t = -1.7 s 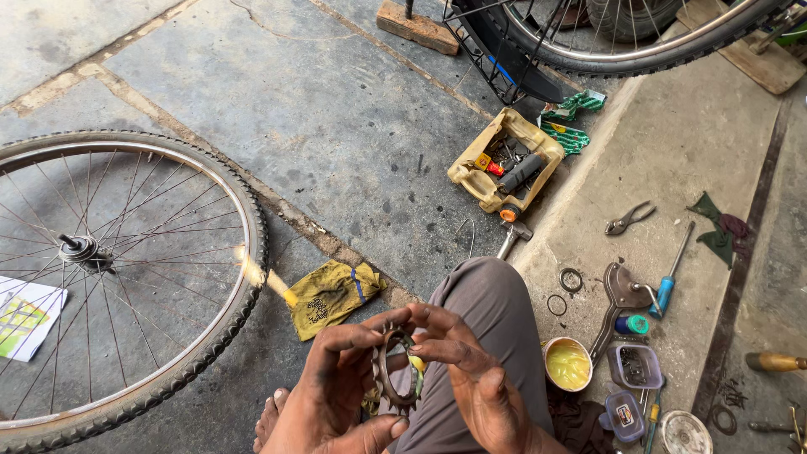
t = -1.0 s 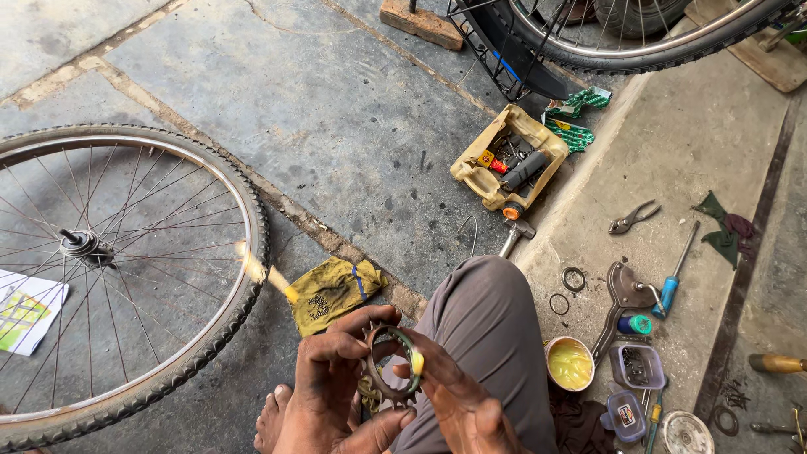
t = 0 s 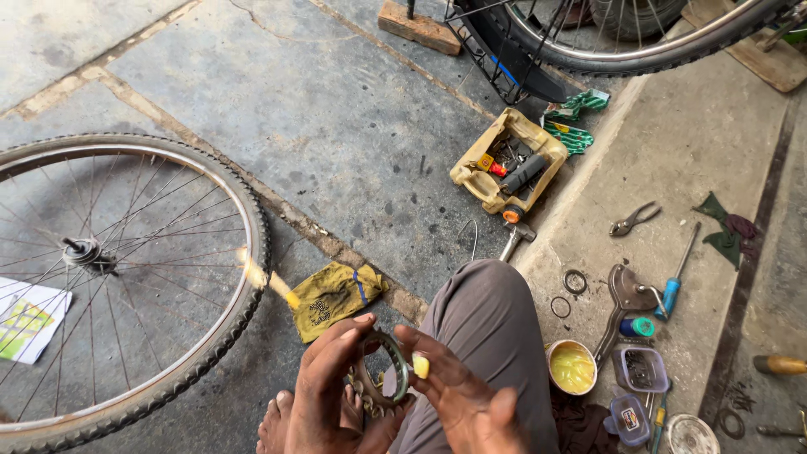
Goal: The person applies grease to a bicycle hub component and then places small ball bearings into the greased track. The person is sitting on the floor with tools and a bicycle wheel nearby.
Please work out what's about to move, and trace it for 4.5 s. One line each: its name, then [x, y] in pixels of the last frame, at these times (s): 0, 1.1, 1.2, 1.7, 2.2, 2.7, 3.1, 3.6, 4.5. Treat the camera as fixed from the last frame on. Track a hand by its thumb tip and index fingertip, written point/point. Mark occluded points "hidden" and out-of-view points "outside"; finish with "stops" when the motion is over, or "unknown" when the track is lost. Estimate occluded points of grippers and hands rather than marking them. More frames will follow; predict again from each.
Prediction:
toothed metal freewheel sprocket ring: [380, 370] [390, 377] [407, 382] [411, 368] [396, 365] [404, 372] [403, 369] [403, 371] [413, 379]
left hand: [413, 397]/[351, 338] [403, 396]/[399, 363] [411, 386]/[406, 359] [388, 391]/[390, 320] [364, 374]/[387, 321] [376, 387]/[397, 326] [398, 408]/[392, 326] [418, 426]/[389, 354] [413, 425]/[393, 340]
right hand: [516, 386]/[422, 350] [423, 432]/[433, 309] [413, 416]/[430, 296] [416, 412]/[438, 295] [486, 410]/[425, 347] [499, 376]/[422, 364] [506, 382]/[427, 369] [547, 378]/[445, 399] [522, 384]/[435, 364]

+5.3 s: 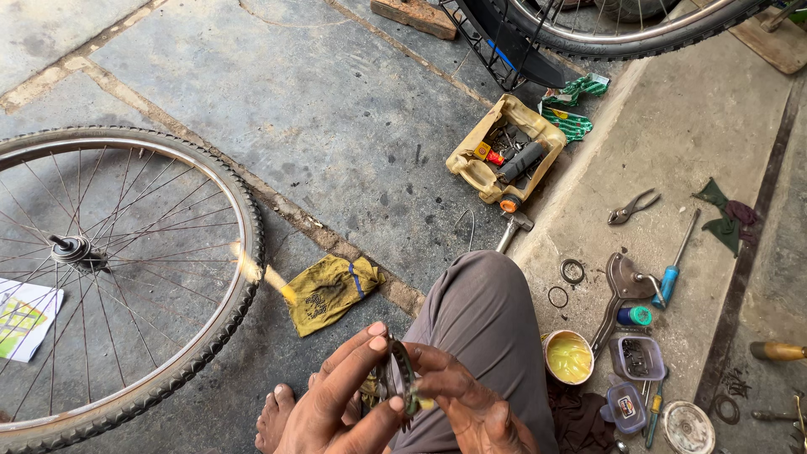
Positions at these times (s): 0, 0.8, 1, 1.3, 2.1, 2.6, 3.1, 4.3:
toothed metal freewheel sprocket ring: [397, 380] [397, 378] [391, 374] [401, 375] [396, 368] [397, 366] [404, 387] [429, 361]
left hand: [402, 408]/[391, 393] [420, 419]/[372, 378] [424, 423]/[373, 364] [433, 424]/[383, 366] [393, 395]/[399, 380] [352, 336]/[406, 337] [377, 333]/[420, 378] [440, 409]/[401, 315]
right hand: [503, 392]/[416, 390] [500, 409]/[421, 364] [478, 451]/[423, 368] [502, 439]/[431, 363] [502, 400]/[418, 392] [521, 378]/[454, 313] [483, 344]/[423, 368] [545, 378]/[462, 329]

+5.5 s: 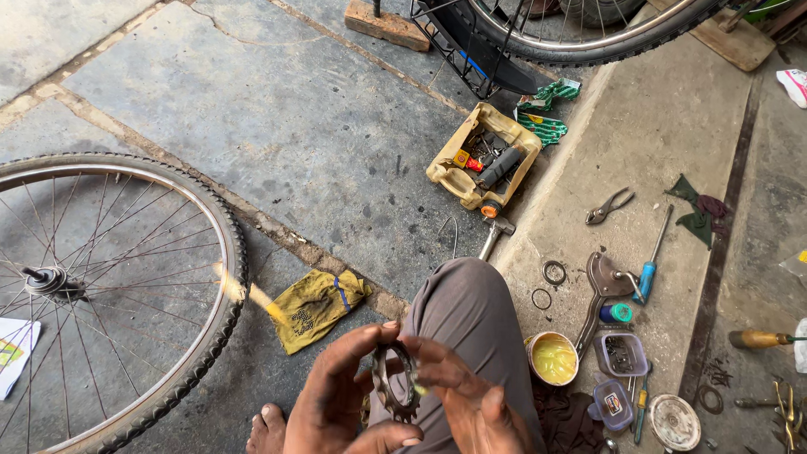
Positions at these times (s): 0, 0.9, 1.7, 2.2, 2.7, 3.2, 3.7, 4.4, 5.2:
left hand: [411, 435]/[373, 334] [403, 425]/[382, 333] [406, 437]/[372, 333] [412, 437]/[370, 338] [415, 448]/[383, 344] [419, 436]/[367, 368] [423, 442]/[371, 357] [399, 397]/[384, 380] [363, 378]/[386, 326]
right hand: [504, 389]/[416, 386] [443, 384]/[396, 346] [501, 383]/[420, 386] [494, 422]/[403, 385] [500, 386]/[416, 378] [522, 395]/[428, 379] [508, 398]/[420, 372] [443, 418]/[427, 329] [420, 429]/[441, 317]

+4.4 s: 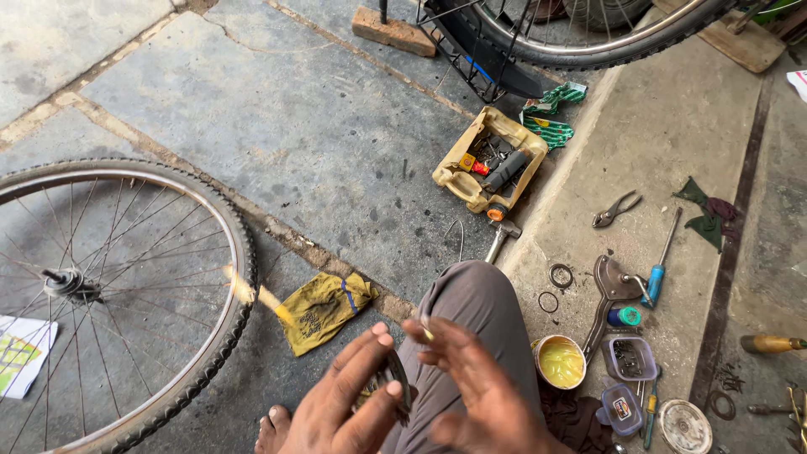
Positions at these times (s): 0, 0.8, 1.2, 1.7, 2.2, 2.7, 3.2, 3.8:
toothed metal freewheel sprocket ring: [392, 381] [396, 368] [393, 364] [394, 370] [395, 372] [396, 367] [398, 375] [394, 370]
left hand: [403, 398]/[389, 380] [368, 378]/[392, 326] [360, 371]/[384, 326] [363, 370]/[392, 327] [363, 376]/[393, 333] [375, 380]/[391, 329] [362, 373]/[399, 338] [396, 414]/[385, 326]
right hand: [447, 420]/[432, 329] [424, 430]/[446, 318] [481, 421]/[426, 349] [477, 427]/[425, 368] [497, 428]/[441, 360] [505, 376]/[419, 390] [498, 416]/[433, 358] [487, 392]/[416, 377]

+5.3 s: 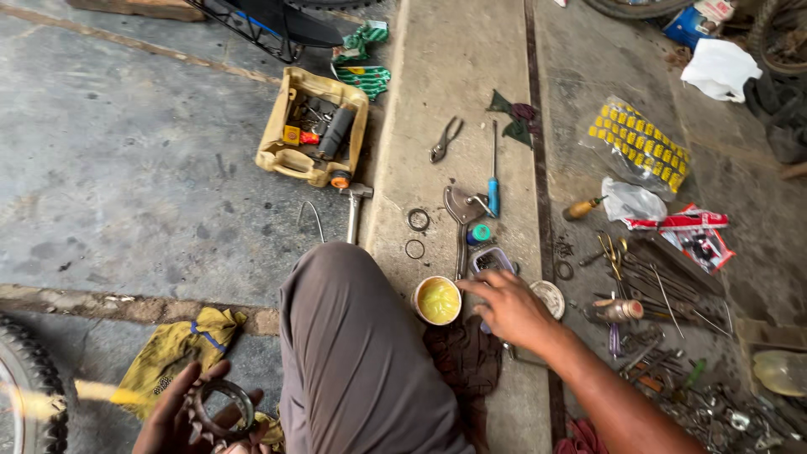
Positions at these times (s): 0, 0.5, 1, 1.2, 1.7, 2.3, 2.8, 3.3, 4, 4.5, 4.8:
toothed metal freewheel sprocket ring: [221, 409] [247, 391] [284, 391] [295, 394] [288, 410] [281, 405] [275, 412] [278, 415] [274, 415] [281, 416] [272, 413]
left hand: [198, 369]/[229, 373] [230, 401]/[221, 348] [281, 432]/[262, 347] [281, 443]/[275, 350] [267, 453]/[275, 358] outside/[260, 359] outside/[260, 360] outside/[259, 365] outside/[245, 366] outside/[260, 365] outside/[247, 392]
right hand: [478, 309]/[459, 279] [485, 314]/[469, 301] [438, 313]/[388, 318] [407, 339]/[326, 367] [410, 349]/[330, 385] [400, 358]/[315, 418] [395, 422]/[313, 388] [381, 372]/[305, 397] [385, 397]/[293, 381] [369, 374]/[294, 406] [375, 375]/[295, 406]

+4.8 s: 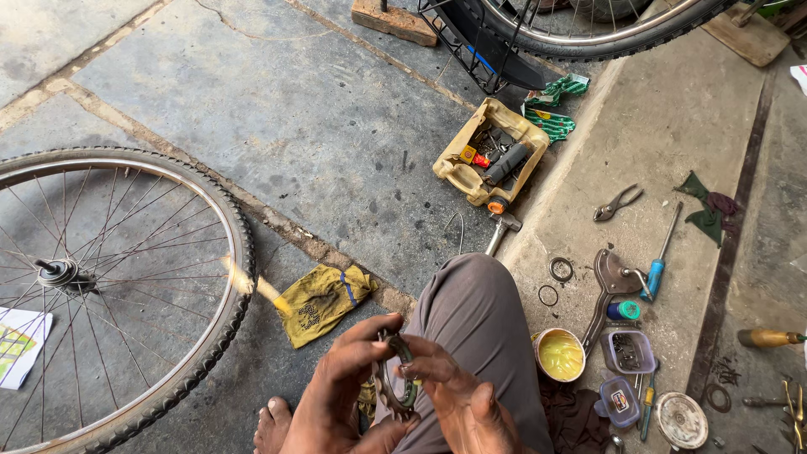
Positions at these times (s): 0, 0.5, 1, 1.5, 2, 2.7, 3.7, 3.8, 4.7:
toothed metal freewheel sprocket ring: [397, 373] [371, 358] [328, 334] [352, 343] [346, 336] [340, 328] [348, 337] [345, 339] [336, 332]
small round tub of yellow grease: [560, 354] [560, 354] [560, 354] [560, 354] [560, 354] [560, 354] [560, 354] [560, 354] [685, 319]
dirty round white lid: [681, 419] [681, 419] [681, 419] [681, 419] [681, 419] [697, 430] [551, 338] [550, 338] [694, 315]
left hand: [414, 427]/[386, 347] [393, 387]/[367, 351] [333, 347]/[311, 309] [360, 362]/[339, 322] [342, 331]/[334, 304] [339, 344]/[327, 303] [354, 362]/[336, 312] [353, 361]/[336, 313] [339, 348]/[325, 307]
right hand: [490, 379]/[405, 378] [596, 372]/[508, 355] [557, 384]/[553, 351] [561, 381]/[568, 373] [624, 412]/[662, 397] [679, 423]/[725, 374] [536, 368]/[555, 306] [531, 366]/[553, 303] [662, 313]/[723, 285]

